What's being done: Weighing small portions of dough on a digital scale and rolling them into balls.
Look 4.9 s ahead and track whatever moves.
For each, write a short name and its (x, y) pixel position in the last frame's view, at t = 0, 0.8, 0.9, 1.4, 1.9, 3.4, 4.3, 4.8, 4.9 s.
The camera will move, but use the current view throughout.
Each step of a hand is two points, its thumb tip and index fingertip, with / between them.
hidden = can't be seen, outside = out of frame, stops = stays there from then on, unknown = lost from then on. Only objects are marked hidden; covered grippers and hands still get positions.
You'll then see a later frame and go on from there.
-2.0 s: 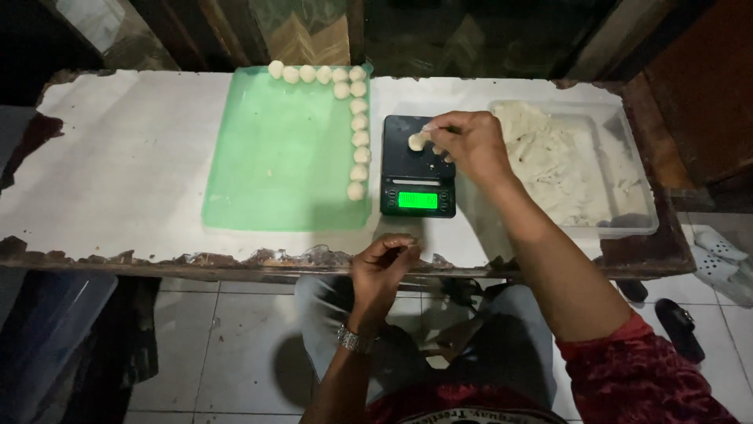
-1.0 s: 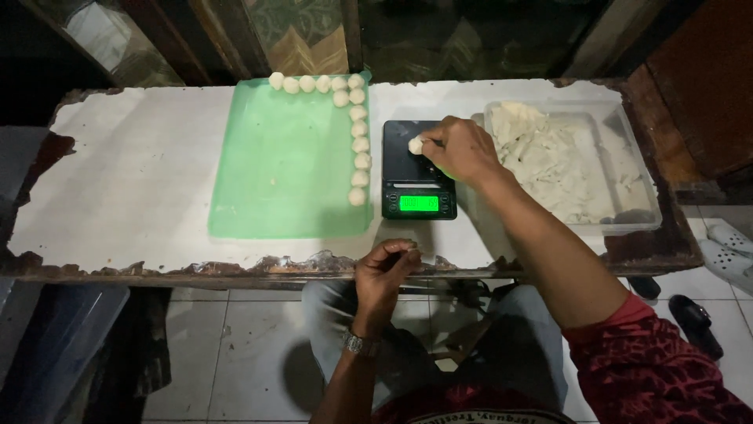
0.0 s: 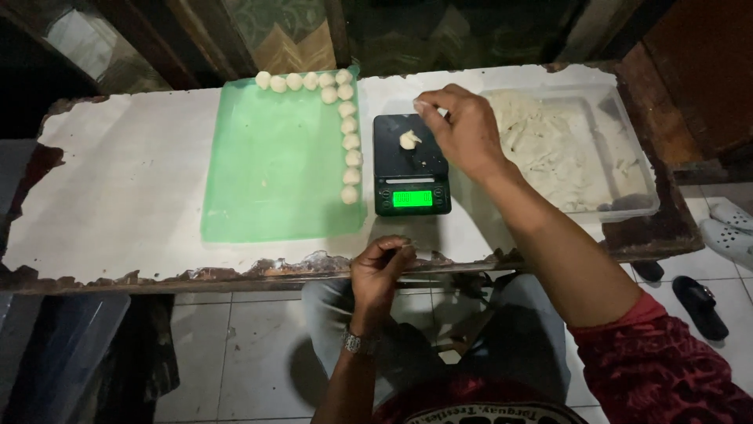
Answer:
left hand: (409, 248)/(405, 240) (449, 313)/(448, 304) (449, 314)/(446, 306) (449, 306)/(457, 300) (442, 301)/(444, 278) (445, 278)/(440, 269) (439, 305)/(442, 294) (430, 307)/(432, 299) (428, 307)/(430, 300)
right hand: (423, 106)/(417, 102) (464, 315)/(456, 294) (462, 317)/(454, 298) (460, 310)/(455, 297) (456, 304)/(454, 281) (471, 283)/(468, 267) (422, 130)/(419, 120) (412, 142)/(413, 134) (412, 138)/(411, 131)

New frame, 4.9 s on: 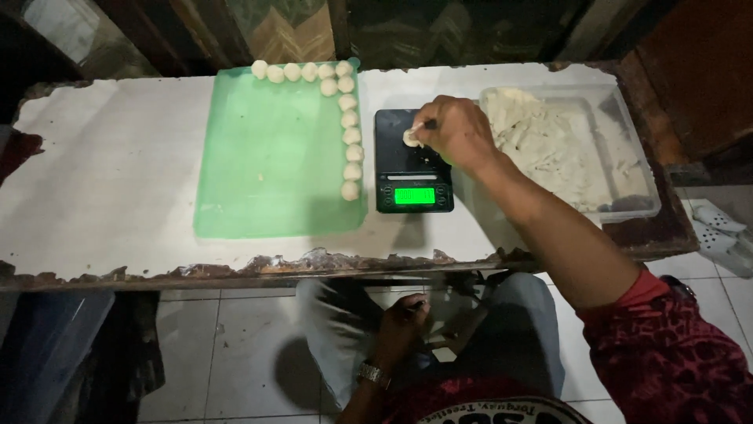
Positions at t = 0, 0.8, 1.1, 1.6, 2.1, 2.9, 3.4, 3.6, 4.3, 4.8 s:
left hand: (427, 306)/(428, 299) (427, 307)/(430, 300) (426, 321)/(433, 311) (423, 326)/(426, 316) (424, 319)/(424, 315) (430, 331)/(420, 329) (422, 329)/(429, 319) (419, 326)/(420, 323) (432, 320)/(427, 317) (435, 313)/(430, 314)
right hand: (415, 135)/(414, 127) (423, 110)/(418, 107) (451, 92)/(449, 83) (587, 173)/(600, 178) (588, 178)/(595, 169) (559, 174)/(564, 153) (576, 191)/(577, 172) (602, 168)/(604, 156) (423, 129)/(420, 125) (423, 129)/(414, 124)

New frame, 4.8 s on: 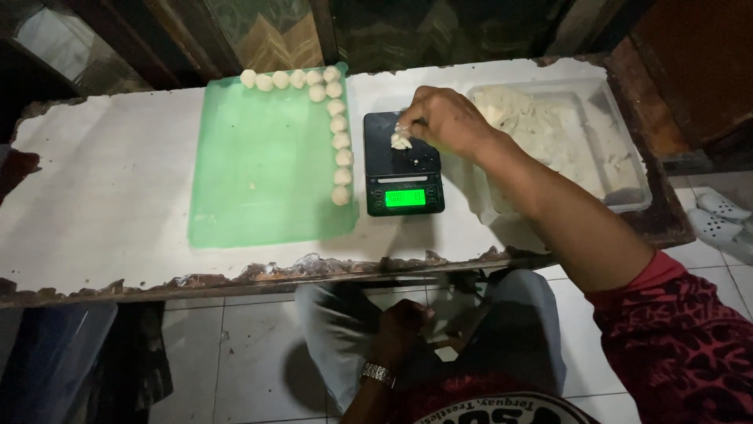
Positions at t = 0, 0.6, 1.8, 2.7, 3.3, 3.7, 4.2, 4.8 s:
small white dough ball: (400, 140) (400, 140) (400, 140) (400, 140) (398, 141) (403, 138) (397, 140) (404, 106)
left hand: (432, 313)/(427, 314) (428, 317)/(421, 316) (421, 323)/(425, 311) (422, 326)/(428, 316) (425, 324)/(428, 315) (426, 319)/(425, 313) (428, 316)/(425, 313) (428, 310)/(421, 315)
right hand: (408, 131)/(399, 127) (402, 130)/(396, 123) (423, 102)/(428, 102) (416, 123)/(422, 114) (400, 139)/(402, 144) (406, 129)/(408, 127) (401, 140)/(408, 136) (400, 111)/(405, 100)

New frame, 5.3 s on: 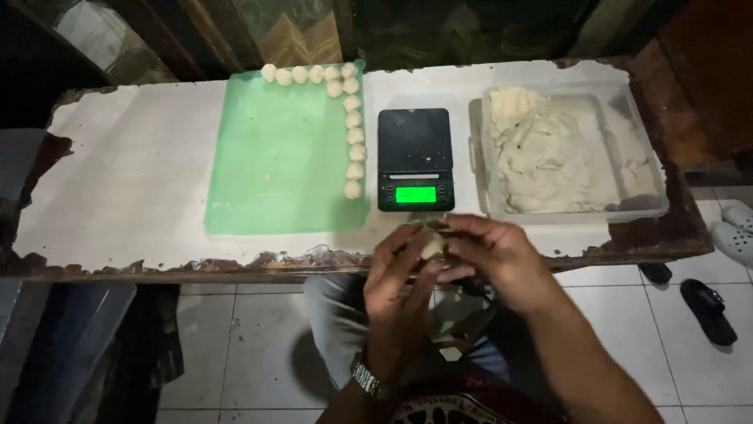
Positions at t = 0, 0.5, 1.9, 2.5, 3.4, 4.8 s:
small white dough ball: (432, 246) (475, 289) (462, 307) (461, 300) (476, 286) (463, 294)
left hand: (431, 263)/(424, 236) (482, 325)/(455, 272) (452, 293)/(453, 307) (457, 300)/(462, 301) (470, 308)/(472, 277) (482, 311)/(460, 279)
right hand: (448, 247)/(434, 224) (484, 290)/(473, 251) (470, 313)/(474, 303) (464, 318)/(477, 281) (483, 289)/(482, 277) (481, 313)/(482, 288)

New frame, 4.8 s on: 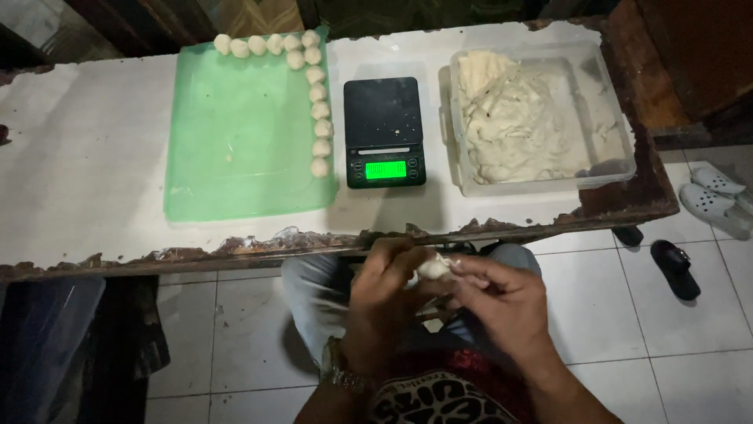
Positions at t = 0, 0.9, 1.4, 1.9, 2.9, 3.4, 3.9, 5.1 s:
small white dough ball: (433, 269) (422, 268) hidden hidden (413, 254) hidden hidden (418, 258)
left hand: (450, 284)/(428, 253) (417, 251)/(426, 228) (382, 231)/(430, 213) (424, 259)/(406, 217) (421, 258)/(429, 223) (407, 245)/(408, 226) (406, 252)/(433, 244) (416, 272)/(400, 242)
right hand: (451, 286)/(453, 262) (447, 271)/(438, 233) (397, 284)/(390, 237) (386, 274)/(376, 217) (447, 232)/(417, 245) (405, 273)/(393, 229) (399, 257)/(387, 212) (438, 263)/(430, 244)

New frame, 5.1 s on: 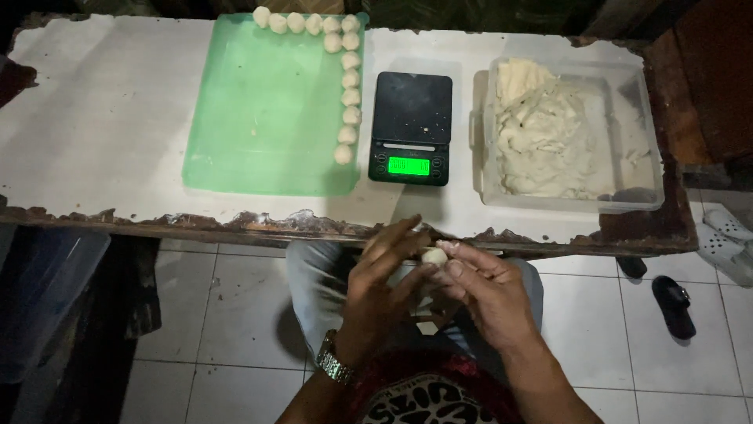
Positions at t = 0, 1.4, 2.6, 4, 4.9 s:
small white dough ball: (434, 257) (425, 279) (317, 44) (346, 33) (346, 33)
left hand: (433, 270)/(422, 238) (446, 295)/(445, 247) (327, 63)/(316, 40) (357, 116)/(355, 125) (543, 197)/(554, 193)
right hand: (452, 265)/(446, 245) (445, 268)/(425, 255) (485, 232)/(473, 222) (478, 233)/(470, 230) (547, 153)/(571, 114)

